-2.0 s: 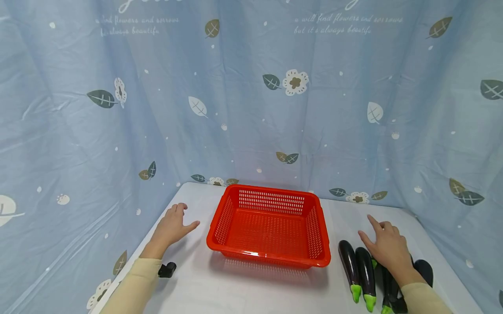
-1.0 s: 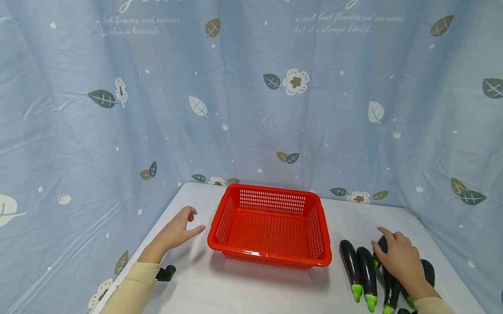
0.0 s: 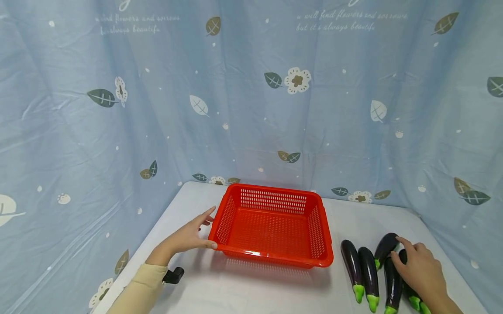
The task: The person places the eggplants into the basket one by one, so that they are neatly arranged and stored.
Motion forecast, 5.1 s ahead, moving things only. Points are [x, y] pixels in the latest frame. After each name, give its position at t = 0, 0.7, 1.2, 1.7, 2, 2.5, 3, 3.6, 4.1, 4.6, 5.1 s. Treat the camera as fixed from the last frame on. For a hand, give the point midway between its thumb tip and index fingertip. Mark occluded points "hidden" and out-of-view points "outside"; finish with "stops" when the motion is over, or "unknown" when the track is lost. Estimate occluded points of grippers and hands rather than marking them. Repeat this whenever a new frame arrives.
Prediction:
dark purple eggplant with green stem: [428, 279] [428, 279] [428, 279] [428, 279] [428, 279] [426, 280] [428, 279] [426, 275] [425, 271] [417, 266] [409, 259]
right hand: [401, 251] [414, 259] [423, 265] [435, 276] [435, 277] [433, 278] [435, 276] [433, 269] [432, 265] [423, 256] [412, 248]

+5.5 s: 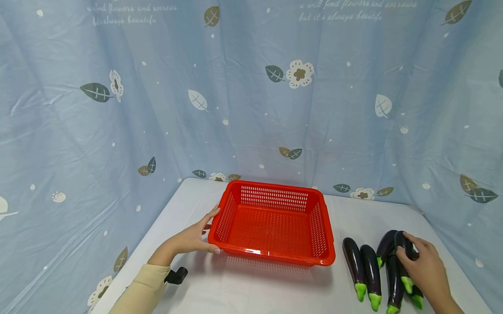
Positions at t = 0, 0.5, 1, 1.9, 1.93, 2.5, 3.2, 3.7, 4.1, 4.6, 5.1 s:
dark purple eggplant with green stem: [404, 256] [398, 252] [391, 248] [377, 242] [377, 242] [375, 238] [367, 232] [358, 226] [354, 223] [347, 220] [339, 217]
right hand: [406, 241] [400, 237] [393, 234] [376, 229] [376, 229] [374, 225] [367, 220] [358, 215] [354, 210] [347, 207] [337, 204]

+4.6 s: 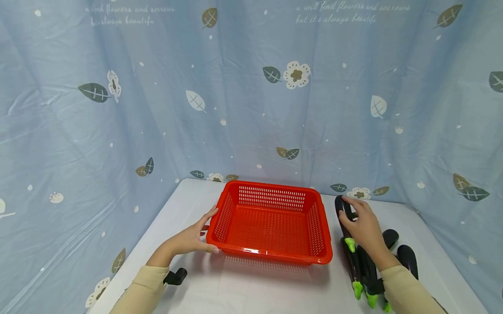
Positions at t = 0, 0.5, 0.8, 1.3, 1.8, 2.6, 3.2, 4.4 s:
dark purple eggplant with green stem: [344, 219] [335, 216] [332, 215] [326, 210] [319, 205] [311, 199] [303, 201] [291, 204]
right hand: [344, 206] [334, 203] [331, 202] [323, 198] [317, 192] [308, 186] [299, 188] [285, 192]

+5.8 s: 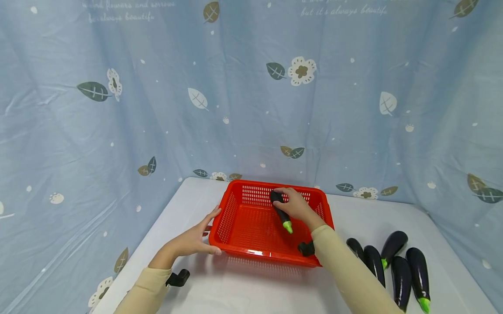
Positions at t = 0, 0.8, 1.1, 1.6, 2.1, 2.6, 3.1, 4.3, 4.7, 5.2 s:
dark purple eggplant with green stem: [280, 209] [269, 213] [266, 214] [261, 214] [255, 216] [251, 218] [248, 221] stops
right hand: [273, 198] [261, 202] [257, 203] [252, 205] [246, 207] [242, 209] [240, 212] [244, 213] [246, 213] [250, 211]

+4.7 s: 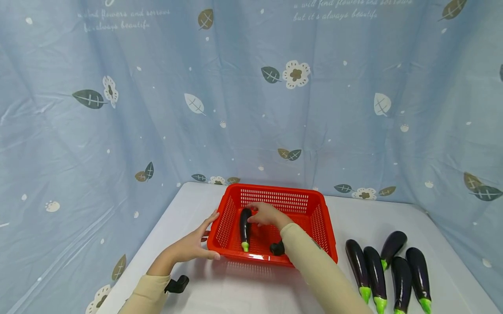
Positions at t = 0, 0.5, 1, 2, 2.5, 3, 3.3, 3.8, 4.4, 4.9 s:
right hand: [244, 217] [248, 215] [252, 215] [260, 213] [265, 210] [271, 209] [274, 209] [281, 208] [287, 205] [293, 203]

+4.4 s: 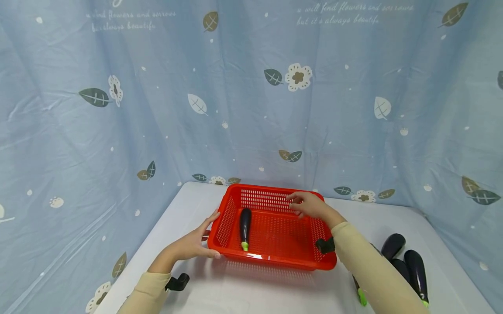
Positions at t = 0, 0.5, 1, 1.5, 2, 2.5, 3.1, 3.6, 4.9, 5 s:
right hand: [287, 205] [293, 204] [298, 203] [306, 202] [312, 201] [319, 203] [323, 206] [331, 207] [359, 220] [361, 220]

